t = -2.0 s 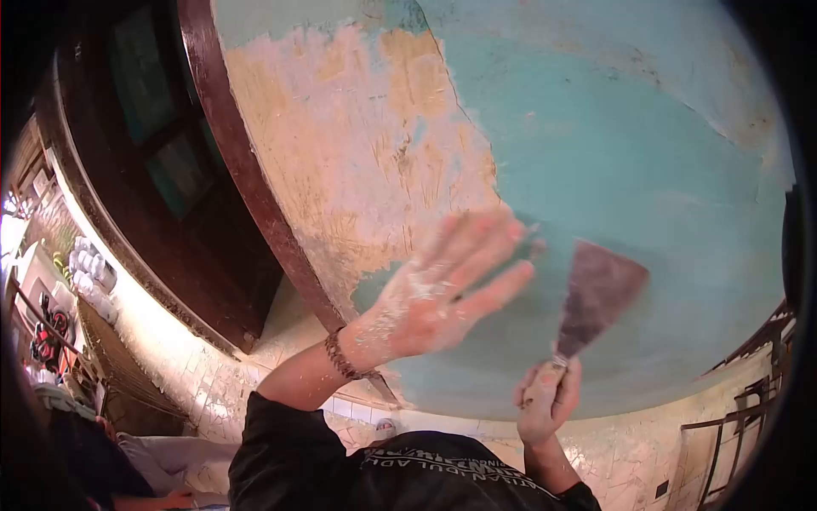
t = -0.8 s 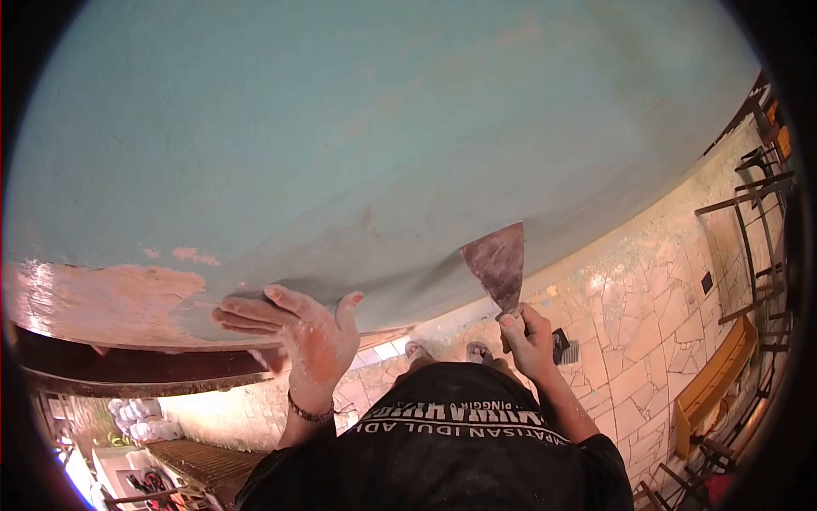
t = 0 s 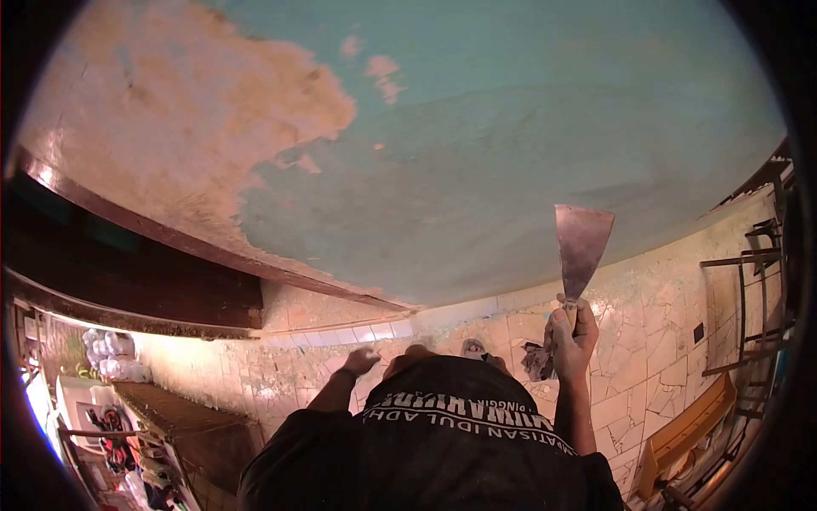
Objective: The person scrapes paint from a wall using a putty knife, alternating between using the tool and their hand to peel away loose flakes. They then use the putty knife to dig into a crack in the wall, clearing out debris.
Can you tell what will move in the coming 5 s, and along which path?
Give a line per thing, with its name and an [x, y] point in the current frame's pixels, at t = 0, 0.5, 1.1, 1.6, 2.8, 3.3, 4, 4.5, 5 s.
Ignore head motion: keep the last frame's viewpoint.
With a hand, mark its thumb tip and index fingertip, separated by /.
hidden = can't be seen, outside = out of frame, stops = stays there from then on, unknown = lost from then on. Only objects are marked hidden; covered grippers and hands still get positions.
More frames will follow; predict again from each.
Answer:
metal putty knife with wooden handle: [574, 284] [458, 291] [354, 274] [370, 263] [340, 298] [127, 303] [107, 283] [42, 256] hidden
left hand: [381, 358]/[373, 349] [395, 326]/[402, 304] [323, 225]/[382, 215] [325, 209]/[386, 200] [297, 232]/[353, 213] [264, 328]/[305, 316] [267, 301]/[255, 292] [222, 231]/[167, 184] [256, 240]/[205, 184]
right hand: [556, 311]/[557, 299] [440, 348]/[466, 311] [358, 335]/[377, 297] [376, 320]/[390, 280] [352, 375]/[378, 334] unknown

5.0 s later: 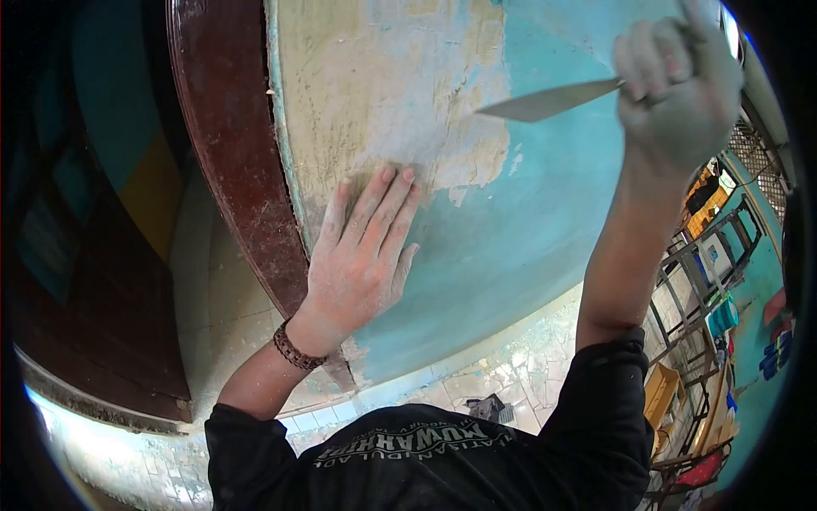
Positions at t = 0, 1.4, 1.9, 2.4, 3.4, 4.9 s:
metal putty knife with wooden handle: [594, 89] outside outside [540, 31] [490, 174] [494, 333]
left hand: [404, 250]/[413, 188] [395, 280]/[405, 221] [389, 271]/[407, 234] [366, 279]/[386, 249] [360, 284]/[381, 263] outside

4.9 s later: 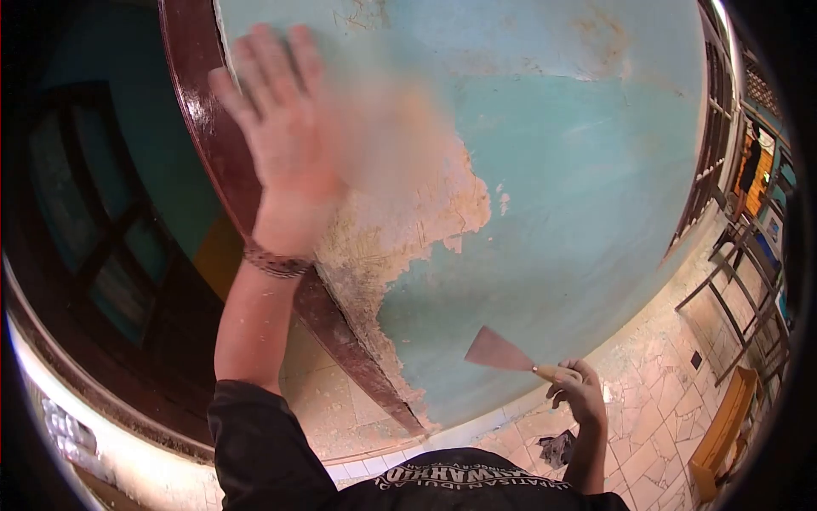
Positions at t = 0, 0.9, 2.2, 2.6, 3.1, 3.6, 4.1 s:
metal putty knife with wooden handle: [523, 364] [526, 302] [535, 264] [539, 272] [549, 284] [541, 278] [533, 267]
left hand: [379, 89]/[301, 25] [502, 316]/[516, 284] [543, 261]/[550, 242] [549, 269]/[553, 255] [554, 280]/[557, 268] [547, 275]/[548, 269] [540, 269]/[540, 267]
right hand: [558, 374]/[560, 368] [539, 332]/[530, 297] [550, 292]/[542, 266] [557, 301]/[549, 274] [564, 312]/[555, 284] [554, 306]/[544, 280] [547, 301]/[539, 272]

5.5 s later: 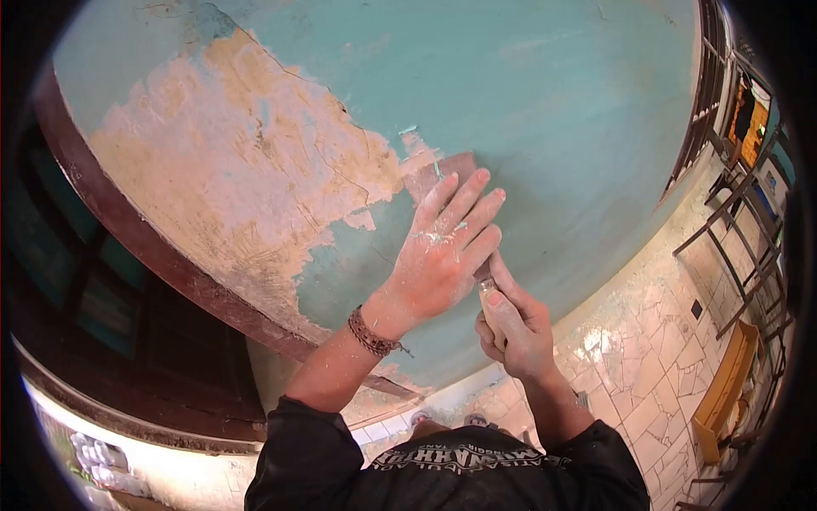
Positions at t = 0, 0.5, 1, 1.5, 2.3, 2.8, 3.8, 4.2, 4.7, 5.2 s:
metal putty knife with wooden handle: [475, 255] [469, 229] [469, 249] [466, 221] [440, 203] [453, 231] [406, 184] [372, 141] [368, 177] [374, 147]
left hand: [482, 244]/[483, 242] [477, 222]/[478, 218] [478, 235]/[481, 234] [469, 210]/[474, 206] [454, 186]/[452, 175] [456, 212]/[456, 202] [411, 147]/[414, 145] [391, 115]/[391, 111] [381, 124]/[380, 118] [383, 114]/[387, 106]
right hand: [492, 292]/[484, 249] [486, 274]/[478, 229] [493, 282]/[483, 238] [485, 263]/[475, 215] [464, 253]/[455, 200] [466, 268]/[459, 214] [422, 227]/[412, 165] [393, 191]/[389, 127] [378, 212]/[370, 147] [381, 195]/[386, 135]

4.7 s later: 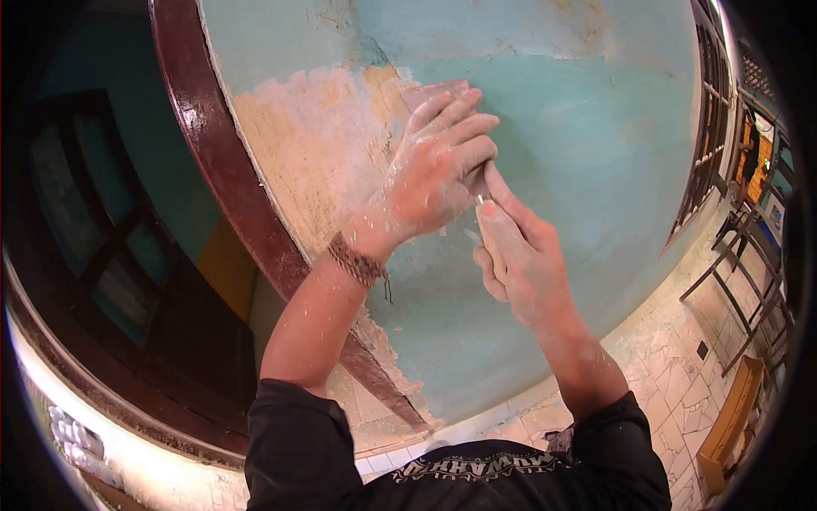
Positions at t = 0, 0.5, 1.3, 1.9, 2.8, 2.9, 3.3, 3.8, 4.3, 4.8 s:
metal putty knife with wooden handle: [472, 181] [479, 163] [483, 213] [484, 193] [475, 239] [471, 214] [471, 221] [466, 251] [451, 259] [454, 284]
left hand: [479, 151]/[480, 147] [481, 145]/[488, 140] [492, 189]/[494, 185] [488, 170]/[490, 168] [479, 223]/[481, 221] [474, 199]/[475, 193] [474, 202]/[475, 199] [474, 232]/[474, 228] [457, 235]/[459, 232] [453, 267]/[455, 259]
right hand: [490, 195]/[474, 164] [495, 184]/[485, 158] [499, 225]/[489, 193] [503, 218]/[489, 183] [486, 268]/[481, 228] [485, 245]/[476, 207] [485, 251]/[475, 211] [478, 276]/[472, 237] [461, 280]/[457, 242] [462, 303]/[463, 270]

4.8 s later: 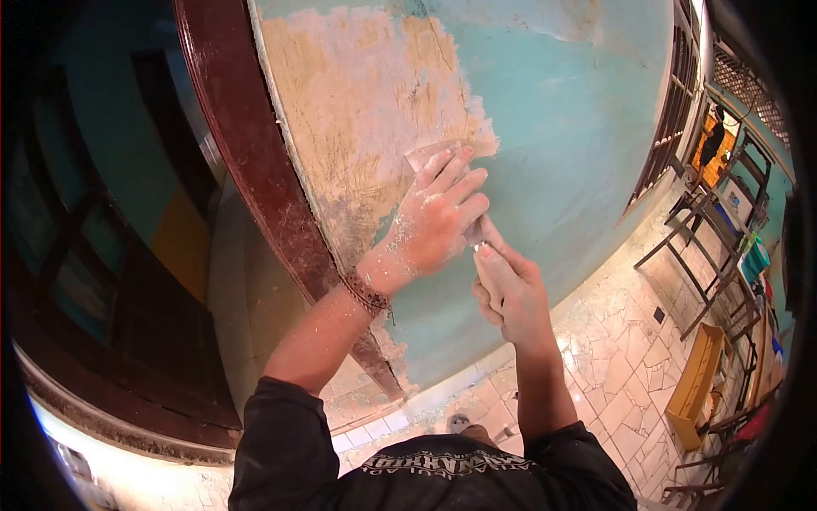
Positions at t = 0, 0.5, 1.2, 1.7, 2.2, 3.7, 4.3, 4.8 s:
metal putty knife with wooden handle: [471, 230] [463, 248] [463, 253] [475, 236] [479, 231] [524, 166] [518, 175] [517, 148]
left hand: [468, 215]/[470, 206] [463, 233]/[464, 225] [462, 236]/[463, 232] [477, 224]/[479, 220] [483, 227]/[483, 222] [528, 161]/[528, 154] [523, 170]/[521, 165] [517, 137]/[522, 134]
right hand: [486, 246]/[476, 217] [471, 266]/[463, 237] [472, 274]/[463, 246] [488, 260]/[478, 237] [491, 258]/[481, 230] [540, 191]/[528, 167] [534, 198]/[523, 170] [532, 177]/[522, 147]

